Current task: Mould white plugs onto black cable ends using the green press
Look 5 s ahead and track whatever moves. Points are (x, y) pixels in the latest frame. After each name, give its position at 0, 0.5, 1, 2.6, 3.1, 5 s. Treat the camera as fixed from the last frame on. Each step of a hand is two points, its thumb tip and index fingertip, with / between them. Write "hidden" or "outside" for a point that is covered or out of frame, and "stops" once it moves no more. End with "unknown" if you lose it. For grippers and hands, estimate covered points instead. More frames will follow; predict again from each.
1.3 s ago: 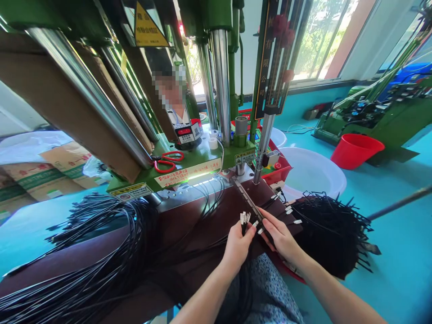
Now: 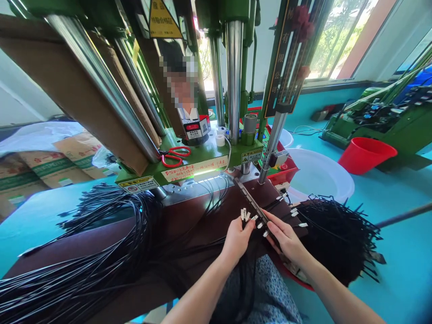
bunch of black cables with silver-white connectors: (248, 230) (248, 230) (245, 232) hidden (239, 236) (241, 228)
slotted metal jig bar: (257, 207) (253, 208) (253, 211) (252, 211) (247, 215) (253, 208)
left hand: (255, 219)/(255, 226) (251, 216)/(251, 226) (247, 213)/(243, 220) unknown
right hand: (268, 221)/(259, 210) (264, 223)/(256, 211) (265, 224)/(256, 213) (265, 223)/(256, 213) (261, 227)/(252, 216) (262, 216)/(268, 220)

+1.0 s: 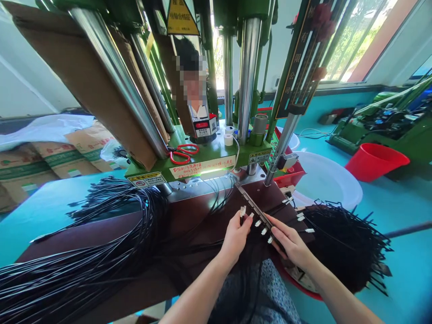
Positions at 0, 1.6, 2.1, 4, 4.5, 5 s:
bunch of black cables with silver-white connectors: (251, 234) hidden (245, 238) (247, 229) (245, 224) (245, 224)
right hand: (272, 227)/(262, 215) (271, 227)/(262, 215) (267, 231)/(258, 218) (268, 219)/(274, 223) (236, 185)/(232, 184) (230, 185)/(225, 186)

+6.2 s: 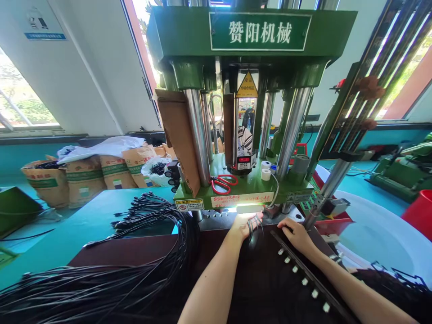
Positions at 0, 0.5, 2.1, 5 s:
bunch of black cables with moulded plugs: (254, 232) (254, 232) (250, 233) (67, 233)
slotted metal jig bar: hidden hidden (265, 214) (267, 224)
left hand: (255, 213)/(257, 207) (256, 214)/(258, 210) (255, 214)/(254, 205) (76, 212)/(80, 215)
right hand: (284, 228)/(279, 229) (284, 228)/(279, 230) (270, 225)/(262, 221) (290, 219)/(291, 220)

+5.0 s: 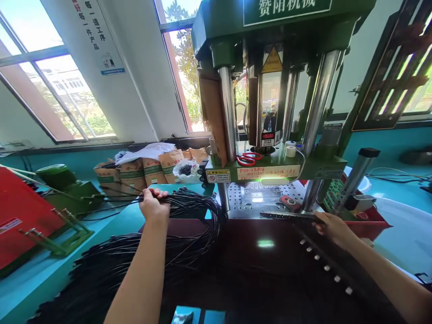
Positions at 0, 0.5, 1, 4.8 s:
bunch of black cables with silver-white connectors: (314, 277) (314, 277) (310, 279) (270, 223)
bunch of black cables with moulded plugs: (157, 199) (193, 208) hidden hidden
slotted metal jig bar: (330, 258) (330, 258) (319, 239) hidden
right hand: (313, 214)/(313, 216) (332, 252)/(331, 249) (361, 262)/(342, 251) (266, 192)/(263, 193)

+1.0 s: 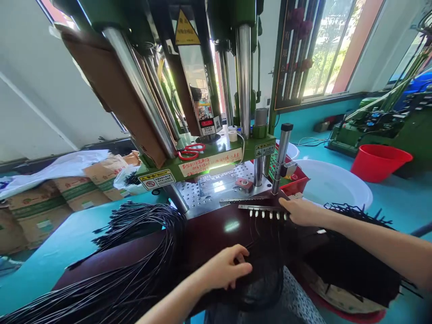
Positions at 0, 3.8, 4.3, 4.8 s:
bunch of black cables with silver-white connectors: (265, 241) (230, 206) stops
left hand: (248, 262)/(249, 255) (218, 180)/(219, 181) (212, 180)/(214, 180) unknown
right hand: (294, 213)/(283, 209) (222, 179)/(220, 181) (221, 176)/(219, 177) (236, 178)/(230, 181)

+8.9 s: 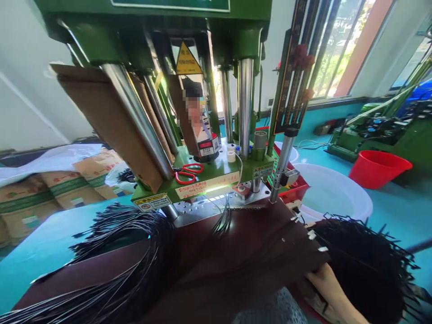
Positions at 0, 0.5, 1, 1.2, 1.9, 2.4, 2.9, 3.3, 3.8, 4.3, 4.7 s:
bunch of black cables with silver-white connectors: (289, 241) (289, 241) (289, 241) (287, 248) (273, 241) (252, 274) (259, 277) (233, 258) (247, 259) (259, 261) (259, 260)
slotted metal jig bar: (247, 208) (247, 208) (247, 208) (247, 208) (247, 208) (247, 208) (247, 208) (246, 205) (256, 228) (258, 228) (252, 228)
right hand: (303, 266)/(304, 257) (301, 266)/(302, 253) (307, 264)/(302, 255) (318, 278)/(309, 258) (280, 228)/(268, 227) (253, 247)/(233, 236) (250, 294)/(229, 245) (253, 210)/(246, 202) (265, 241)/(259, 241) (270, 242)/(260, 235) (268, 248)/(258, 237)

